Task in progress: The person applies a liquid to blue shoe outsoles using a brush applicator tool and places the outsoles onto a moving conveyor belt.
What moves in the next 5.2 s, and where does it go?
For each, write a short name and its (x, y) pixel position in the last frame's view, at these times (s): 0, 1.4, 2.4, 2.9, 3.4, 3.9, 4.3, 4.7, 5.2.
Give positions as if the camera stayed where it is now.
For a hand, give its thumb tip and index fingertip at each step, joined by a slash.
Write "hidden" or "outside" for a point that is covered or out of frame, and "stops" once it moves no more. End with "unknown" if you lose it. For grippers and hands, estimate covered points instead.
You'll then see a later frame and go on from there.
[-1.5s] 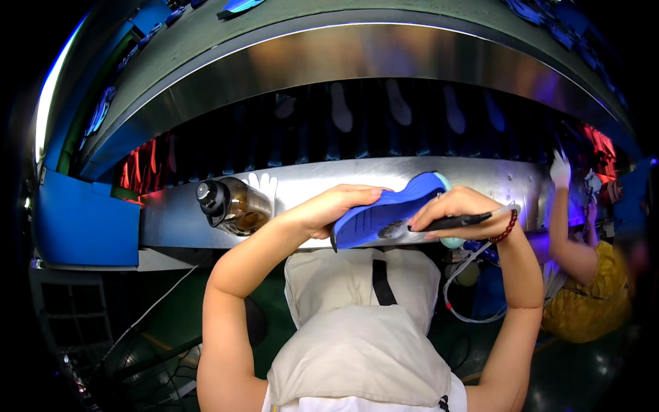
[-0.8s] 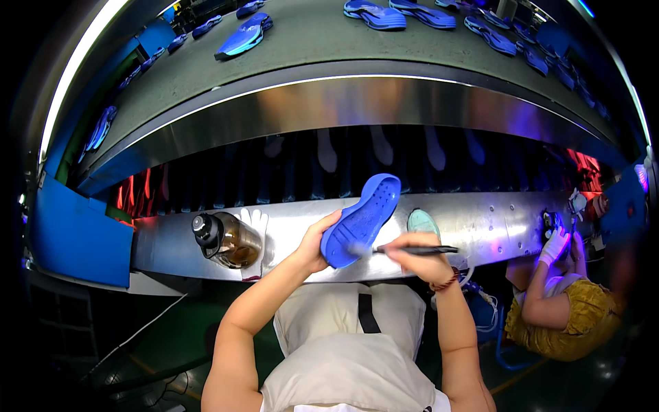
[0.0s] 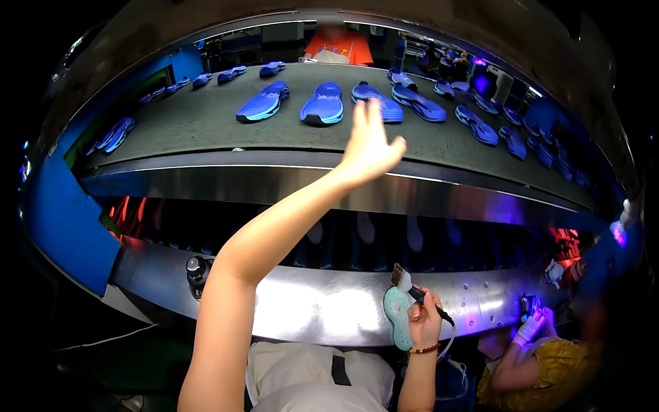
black-handled brush applicator: (420, 296) (445, 291) (405, 303) (375, 296) (395, 305) (392, 329) (381, 333) (388, 341) (392, 321)
blue shoe outsole: (379, 103) (377, 177) (346, 297) (358, 311) (352, 315) (346, 302) (331, 280) (329, 279) (335, 272)
left hand: (397, 140)/(365, 100) (335, 180)/(320, 168) (315, 273)/(352, 280) (331, 286)/(364, 288) (323, 285)/(367, 295) (312, 275)/(363, 283) (290, 264)/(347, 263) (289, 262)/(345, 262) (292, 258)/(351, 254)
right hand: (428, 294)/(423, 290) (443, 292)/(444, 283) (395, 302)/(390, 293) (366, 294)/(367, 287) (378, 311)/(377, 301) (377, 332)/(375, 322) (371, 338)/(368, 328) (374, 349)/(370, 339) (387, 324)/(384, 316)

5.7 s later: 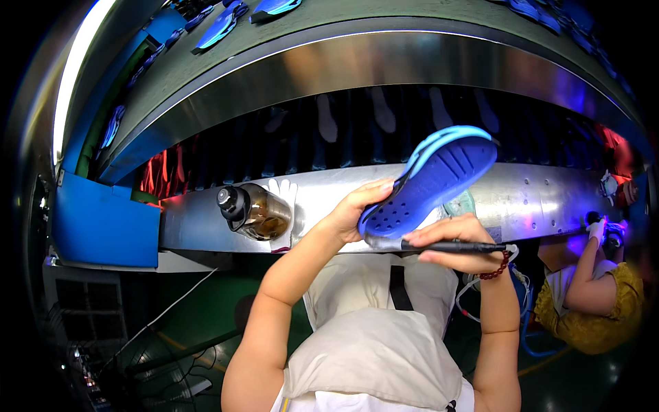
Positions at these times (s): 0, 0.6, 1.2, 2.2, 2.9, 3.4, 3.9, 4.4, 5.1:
black-handled brush applicator: (438, 246) (450, 249) (438, 214) (440, 239) (436, 229) (450, 262) (461, 232) (445, 206) (504, 199)
blue shoe outsole: (428, 183) (404, 227) (383, 201) (362, 176) (381, 147) (418, 209) (410, 210) (409, 188) (370, 13)
left hand: (387, 185)/(413, 187) (382, 201)/(399, 215) (337, 169)/(396, 172) (309, 149)/(375, 142) (340, 155)/(382, 145) (397, 189)/(420, 196) (397, 197)/(410, 199) (381, 178)/(408, 183) (315, 5)/outside
right hand: (427, 258)/(422, 243) (441, 263)/(434, 250) (428, 218)/(424, 208) (431, 252)/(425, 239) (422, 244)/(418, 230) (436, 270)/(426, 259) (450, 246)/(441, 233) (436, 207)/(430, 200) (513, 197)/(505, 189)

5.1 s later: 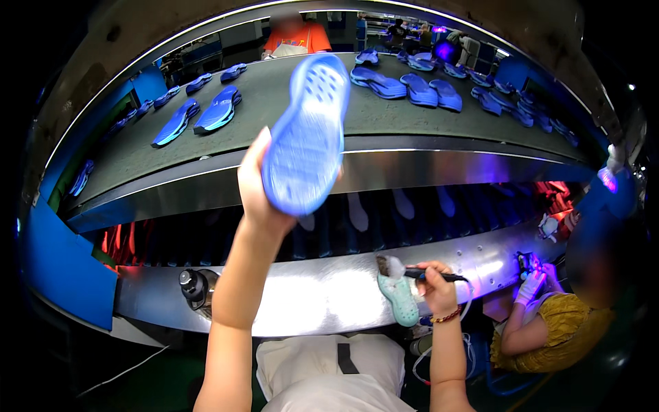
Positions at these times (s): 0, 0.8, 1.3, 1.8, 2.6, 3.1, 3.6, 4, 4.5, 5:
black-handled brush applicator: (420, 273) (417, 272) (411, 277) (417, 276) (429, 269) (386, 270) (383, 319) (389, 302) (386, 308) (394, 300)
blue shoe outsole: (307, 136) (273, 101) stops
blue shoe outsole: (378, 82) (370, 78) (375, 90) (406, 104) (345, 306) (353, 300) (337, 290) (351, 296) (341, 277) (327, 262)
left hand: (267, 132)/(312, 118) (393, 92)/(362, 63) (401, 106)/(383, 89) (417, 126)/(403, 120) (330, 288)/(356, 300) (318, 276)/(364, 280) (305, 268)/(350, 274) (314, 269)/(363, 274) (298, 258)/(353, 258) (278, 249)/(335, 241)
right hand: (428, 270)/(420, 265) (425, 268)/(417, 267) (417, 273)/(409, 272) (420, 271)/(412, 268) (429, 274)/(428, 263) (378, 269)/(375, 263) (371, 323)/(367, 315) (378, 300)/(372, 294) (375, 314)/(371, 305) (382, 312)/(378, 305)

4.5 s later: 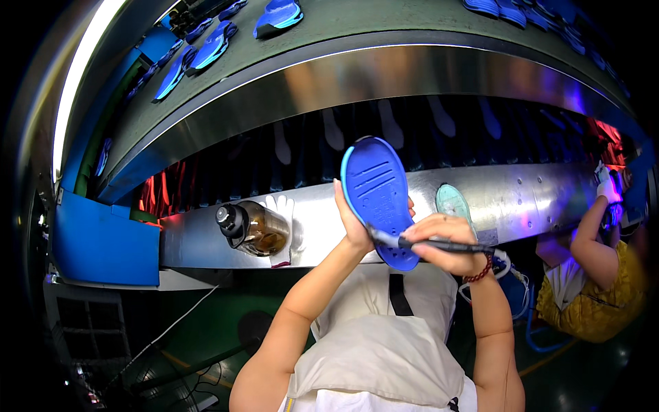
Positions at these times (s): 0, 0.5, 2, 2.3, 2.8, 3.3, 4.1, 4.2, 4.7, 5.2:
black-handled brush applicator: (432, 244) (443, 234) (449, 241) (447, 232) (448, 259) (413, 266) (441, 250) (439, 237) (431, 243) (435, 261)
blue shoe outsole: (379, 203) (360, 185) (403, 224) (395, 213) (372, 214) (373, 217) (355, 202) (360, 192) (385, 164) (387, 157)
left hand: (330, 181)/(396, 179) (305, 173)/(373, 159) (371, 210)/(393, 218) (352, 198)/(381, 210) (309, 183)/(354, 193) (334, 189)/(387, 188) (299, 175)/(363, 162) (307, 170)/(365, 156) (345, 176)/(386, 163) (345, 164)/(391, 155)
right hand: (419, 250)/(415, 239) (428, 249)/(424, 239) (440, 259)/(429, 245) (436, 249)/(430, 235) (435, 275)/(428, 253) (405, 262)/(402, 252) (429, 259)/(422, 247) (429, 245)/(423, 232) (419, 251)/(412, 239) (419, 274)/(413, 261)

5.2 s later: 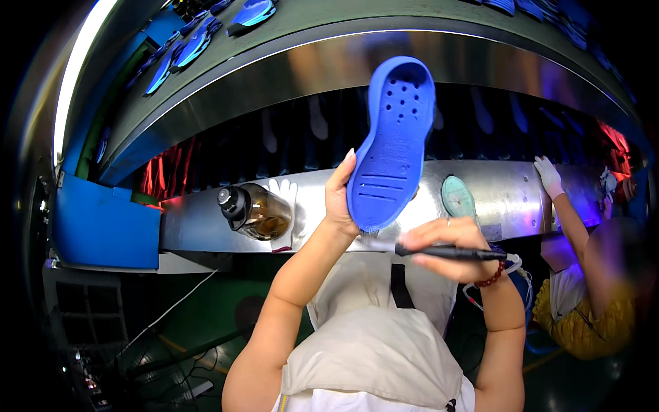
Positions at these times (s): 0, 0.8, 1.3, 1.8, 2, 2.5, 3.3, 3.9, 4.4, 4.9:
black-handled brush applicator: (435, 250) (459, 233) (465, 182) (479, 192) (478, 194) (478, 194) (471, 193) (494, 197) (469, 201) (433, 215)
blue shoe outsole: (391, 145) (411, 215) (401, 197) (348, 26) outside outside stops
blue shoe outsole: outside outside outside outside outside outside outside (419, 98) (419, 209) (408, 198)
left hand: (348, 150)/(395, 143) (393, 194)/(406, 203) (375, 183)/(400, 191) (286, 34)/(333, 23) outside outside (480, 14)/(466, 0) (363, 156)/(399, 132) (376, 179)/(433, 189) (372, 179)/(413, 176)
right hand: (418, 263)/(412, 249) (450, 244)/(440, 232) (452, 180)/(449, 176) (482, 188)/(472, 185) (478, 188)/(467, 184) (483, 190)/(475, 187) (475, 189)/(468, 186) (489, 200)/(490, 187) (471, 203)/(467, 190) (426, 214)/(425, 203)

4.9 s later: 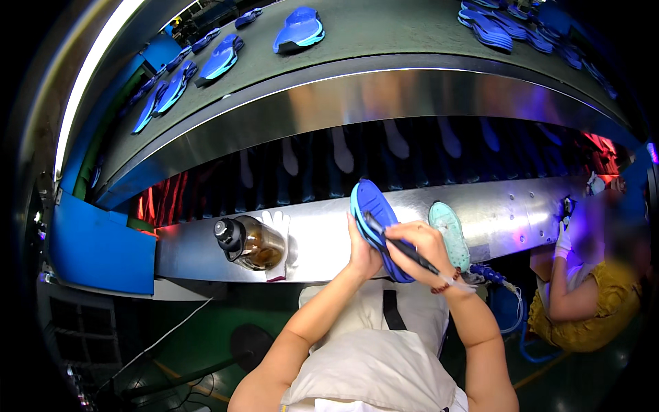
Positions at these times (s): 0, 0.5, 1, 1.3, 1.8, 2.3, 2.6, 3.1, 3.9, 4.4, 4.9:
black-handled brush applicator: (404, 247) (429, 251) (431, 254) (430, 261) (433, 244) (430, 265) (436, 265) (449, 255) (419, 290) (422, 274) (415, 279)
blue shoe outsole: (381, 231) (390, 239) (370, 212) (359, 202) (365, 197) (414, 220) (409, 240) (387, 239) (370, 231) (364, 218) (382, 202)
left hand: (345, 214)/(387, 208) (349, 211)/(400, 210) (317, 200)/(385, 191) (303, 193)/(374, 180) (314, 184)/(377, 173) (379, 219)/(402, 224) (389, 233)/(402, 240) (348, 217)/(371, 229) (338, 208)/(389, 206) (322, 198)/(381, 195) (350, 204)/(389, 196)
right hand: (396, 246)/(395, 235) (417, 255)/(410, 243) (420, 267)/(415, 254) (422, 272)/(418, 259) (433, 251)/(427, 243) (417, 276)/(410, 265) (428, 282)/(421, 271) (439, 266)/(431, 254) (405, 289)/(400, 281) (411, 281)/(404, 270) (407, 284)/(402, 273)

